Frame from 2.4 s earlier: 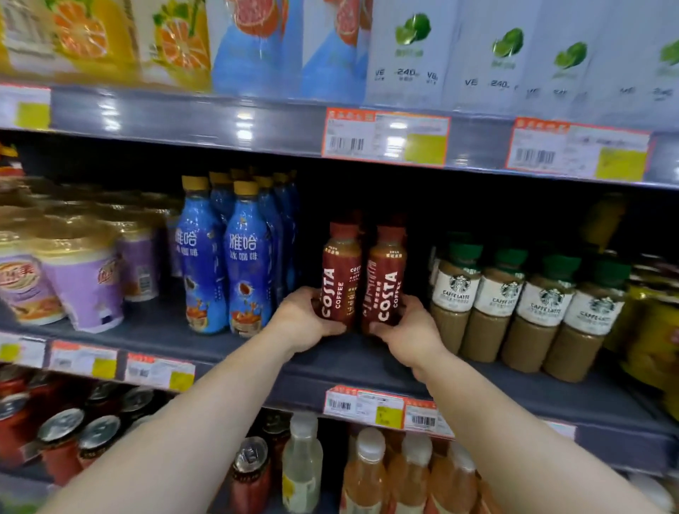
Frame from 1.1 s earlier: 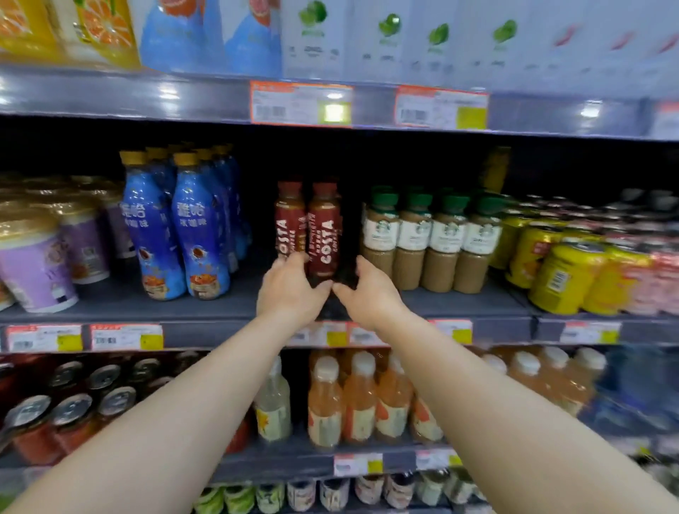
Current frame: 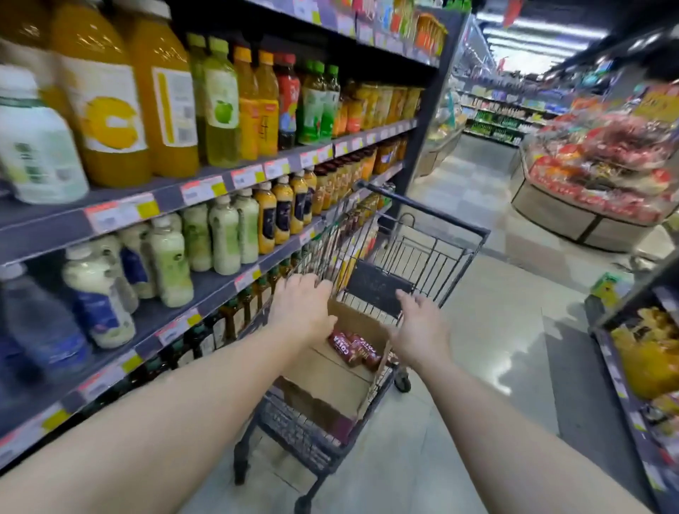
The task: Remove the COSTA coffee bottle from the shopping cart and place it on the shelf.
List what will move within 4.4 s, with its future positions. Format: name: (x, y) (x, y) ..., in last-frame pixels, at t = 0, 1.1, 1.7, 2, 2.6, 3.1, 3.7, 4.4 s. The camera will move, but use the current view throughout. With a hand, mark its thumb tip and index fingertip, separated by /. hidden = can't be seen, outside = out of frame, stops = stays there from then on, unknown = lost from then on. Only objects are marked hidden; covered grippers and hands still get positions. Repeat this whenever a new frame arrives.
red COSTA coffee bottle: (343, 347) (340, 341) (327, 350) (323, 358) (318, 315) (221, 345) hidden hidden
red COSTA coffee bottle: (365, 352) (365, 352) (365, 352) (358, 352) (339, 314) (259, 328) hidden hidden
left hand: (339, 314)/(328, 284) (326, 344)/(314, 339) (338, 344)/(333, 346) (334, 354)/(326, 352) (329, 316)/(323, 317) (245, 349)/(234, 341) unknown
right hand: (384, 322)/(400, 287) (347, 349)/(354, 341) (341, 347)/(347, 343) (357, 360)/(368, 356) (331, 328)/(337, 311) (259, 363)/(260, 315) unknown

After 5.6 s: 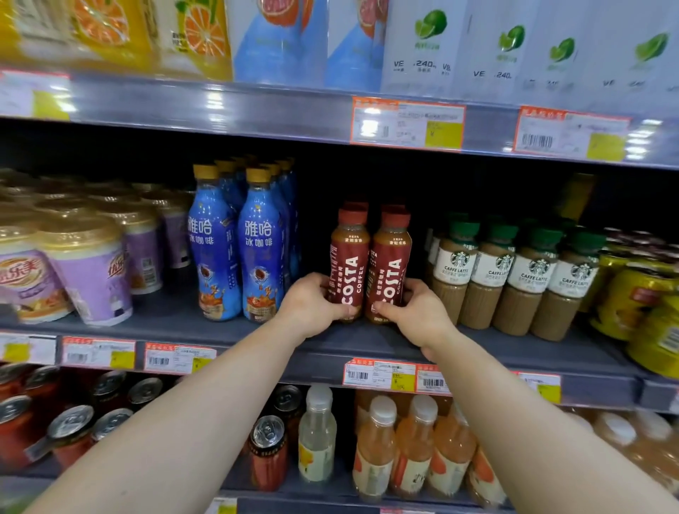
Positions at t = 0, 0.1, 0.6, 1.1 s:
left hand: (357, 311)/(334, 281) (358, 312)/(336, 283) (241, 278)/(190, 254) (235, 302)/(213, 279)
right hand: (373, 305)/(397, 279) (373, 304)/(396, 280) (328, 308)/(333, 297) (246, 304)/(273, 288)

